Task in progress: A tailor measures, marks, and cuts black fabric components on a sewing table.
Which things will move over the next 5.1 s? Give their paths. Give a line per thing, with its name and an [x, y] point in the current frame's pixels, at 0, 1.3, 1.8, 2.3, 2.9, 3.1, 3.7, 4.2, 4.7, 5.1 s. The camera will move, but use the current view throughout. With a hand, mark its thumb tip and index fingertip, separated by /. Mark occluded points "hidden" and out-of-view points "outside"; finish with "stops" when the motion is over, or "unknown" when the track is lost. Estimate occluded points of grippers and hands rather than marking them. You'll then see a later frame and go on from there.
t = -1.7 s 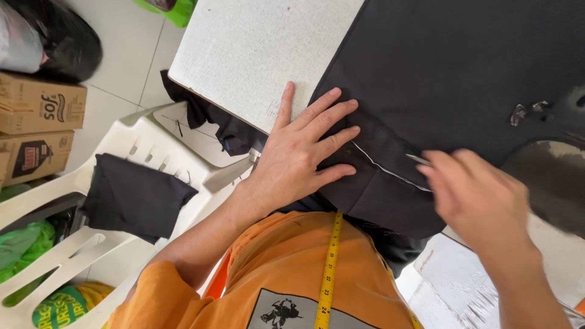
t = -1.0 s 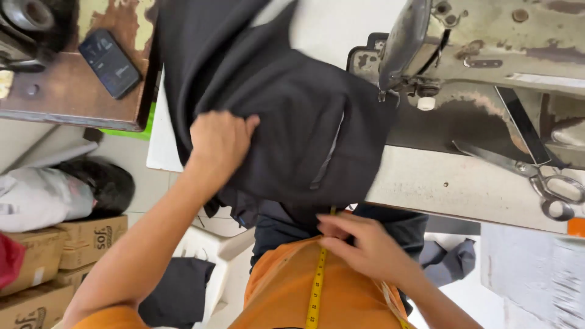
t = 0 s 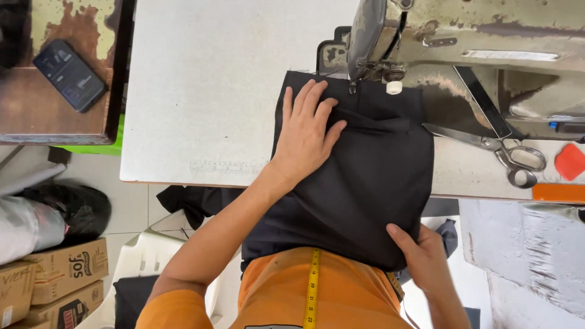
black fabric trouser panel: [352, 174] [330, 157] [334, 162] [333, 161] [336, 173] [337, 170] [334, 166] [336, 167] [336, 162] [326, 153]
left hand: [343, 121]/[335, 103] [327, 152]/[307, 107] [308, 127]/[293, 135] [299, 136]/[304, 96] [330, 147]/[338, 116] [326, 148]/[338, 122] [318, 126]/[321, 103] [301, 139]/[318, 119] [295, 135]/[307, 142] [339, 183]/[353, 175]
right hand: [390, 226]/[385, 231] [392, 162]/[436, 122] [320, 192]/[337, 145] [321, 192]/[339, 146] [318, 163]/[318, 155] [322, 156]/[319, 163] [314, 142]/[309, 140] [321, 149]/[313, 142] [364, 134]/[358, 118] [364, 113]/[364, 112]

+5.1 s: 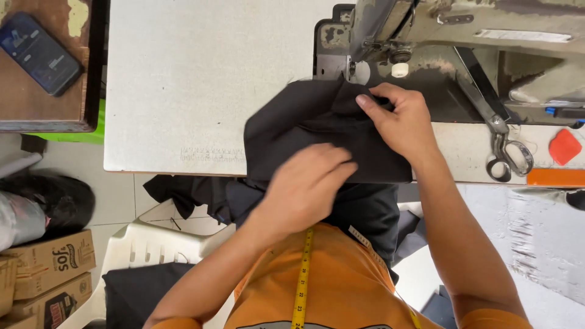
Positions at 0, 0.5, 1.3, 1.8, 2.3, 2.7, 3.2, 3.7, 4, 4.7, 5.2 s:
black fabric trouser panel: [324, 142] [330, 148] [322, 152] [309, 203] [283, 134] [284, 126] [293, 127] [296, 127] stops
left hand: [341, 173]/[356, 165] [354, 126]/[350, 115] [305, 149]/[294, 87] [248, 203]/[270, 190] [304, 120]/[303, 99] [308, 119]/[307, 98] [256, 68]/[275, 67] [265, 61]/[267, 68] [315, 104]/[307, 108] [331, 101]/[316, 101] [337, 104]/[325, 102]
right hand: [364, 99]/[364, 98] [364, 111]/[360, 106] [364, 126]/[366, 122] [363, 197]/[351, 184] [354, 104]/[362, 91] [356, 82]/[366, 80] [317, 145]/[321, 125] [320, 145]/[324, 124] [319, 145]/[324, 124] [290, 174]/[293, 167] [283, 179]/[285, 174]

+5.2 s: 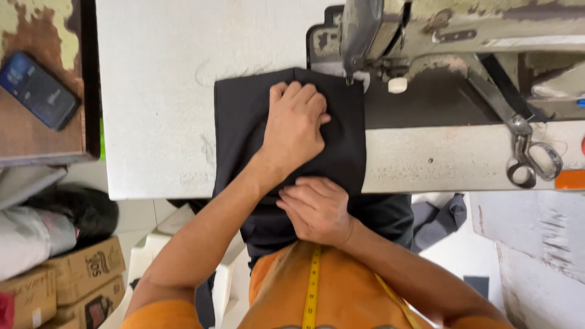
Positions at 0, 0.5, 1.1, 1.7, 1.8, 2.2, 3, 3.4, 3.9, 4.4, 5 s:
black fabric trouser panel: [292, 146] [287, 150] [272, 152] [275, 167] [273, 166] [263, 164] [279, 150] [279, 149] [280, 143] [277, 147] [290, 143]
left hand: [332, 115]/[318, 115] [322, 135]/[315, 137] [294, 127]/[293, 126] [296, 127]/[298, 122] [297, 131]/[305, 122] [281, 124]/[294, 132] [327, 120]/[306, 130] [326, 115]/[315, 113] [284, 127]/[294, 90] [312, 127]/[328, 119] [333, 116]/[337, 117]
right hand: [277, 202]/[280, 197] [354, 85]/[362, 76] [357, 219]/[356, 228] [325, 221]/[340, 180] [323, 216]/[341, 174] [291, 224]/[281, 180] [321, 164]/[318, 147] [337, 141]/[337, 120] [339, 144]/[331, 117] [338, 147]/[332, 121] [349, 150]/[349, 125]

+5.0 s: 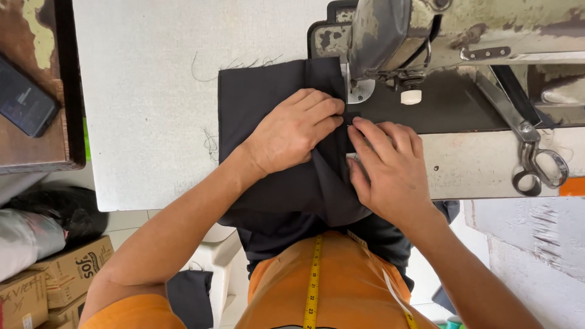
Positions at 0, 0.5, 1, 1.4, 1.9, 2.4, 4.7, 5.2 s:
black fabric trouser panel: [288, 151] [285, 149] [284, 148] [284, 149] [284, 148] [285, 146] [296, 131] [297, 131]
left hand: [334, 124]/[338, 123] [332, 120]/[337, 123] [331, 118]/[337, 119] [333, 120]/[339, 118] [333, 127]/[340, 122] [331, 127]/[342, 117] [316, 89]/[345, 87] [315, 91]/[348, 83]
right hand: [351, 156]/[350, 131] [354, 143]/[352, 124] [348, 114]/[348, 117] [350, 113]/[356, 117] [357, 144]/[355, 123] [355, 144]/[354, 118] unknown

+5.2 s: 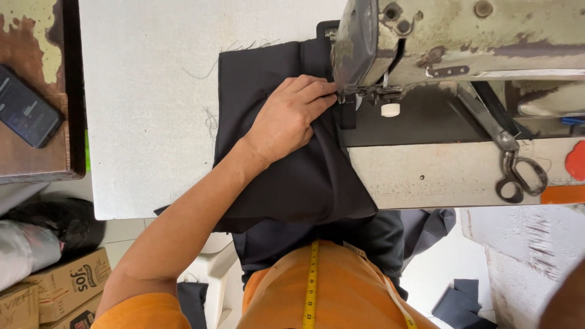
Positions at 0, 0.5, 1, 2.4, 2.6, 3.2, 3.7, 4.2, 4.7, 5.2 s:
black fabric trouser panel: [288, 146] [246, 139] [216, 188] [198, 177] [197, 177] [198, 176] [197, 184] stops
metal tailor's scissors: [505, 143] [505, 143] [425, 214] [304, 195] [301, 195] [295, 186] [318, 223] [312, 213] [312, 212] [301, 199]
left hand: [305, 109]/[336, 102] [245, 105]/[272, 77] [221, 170]/[241, 142] [220, 170]/[236, 149] [221, 169]/[236, 149] [225, 167]/[238, 148] [218, 177]/[233, 154] [221, 176]/[234, 155] stops

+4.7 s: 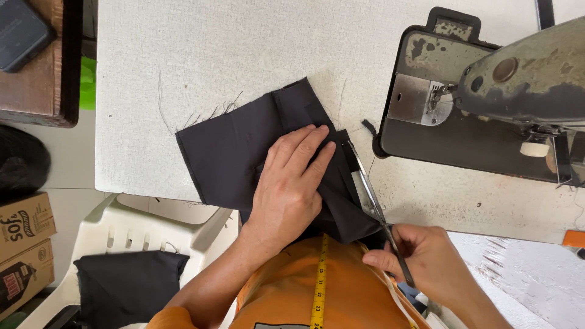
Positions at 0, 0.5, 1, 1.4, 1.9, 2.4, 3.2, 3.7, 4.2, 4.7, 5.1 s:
black fabric trouser panel: [270, 164] [269, 163] [271, 169] [159, 113] [177, 87] [349, 16] [339, 144] [336, 138] [345, 94] [366, 101] [369, 101]
metal tailor's scissors: [380, 218] [375, 203] [380, 190] [342, 265] [500, 201] [527, 163] [544, 165] stops
small black fabric scrap: [368, 126] [368, 126] [368, 126] [289, 222] hidden hidden hidden hidden hidden hidden hidden
left hand: [300, 165]/[331, 144] [302, 164]/[331, 143] [300, 163]/[328, 143] outside outside [393, 84]/[420, 40] [342, 154]/[348, 154] [372, 171]/[356, 171] [383, 130]/[377, 118] [385, 121]/[383, 121] [397, 140]/[387, 127]
right hand: [364, 255]/[402, 267] [360, 243]/[400, 259] [372, 232]/[398, 248] [352, 312]/[398, 306] [478, 241]/[508, 270] [515, 213]/[529, 208] [368, 216]/[402, 173] [372, 229]/[374, 244] [487, 153]/[495, 141] [404, 180]/[420, 184] [389, 188]/[385, 175]

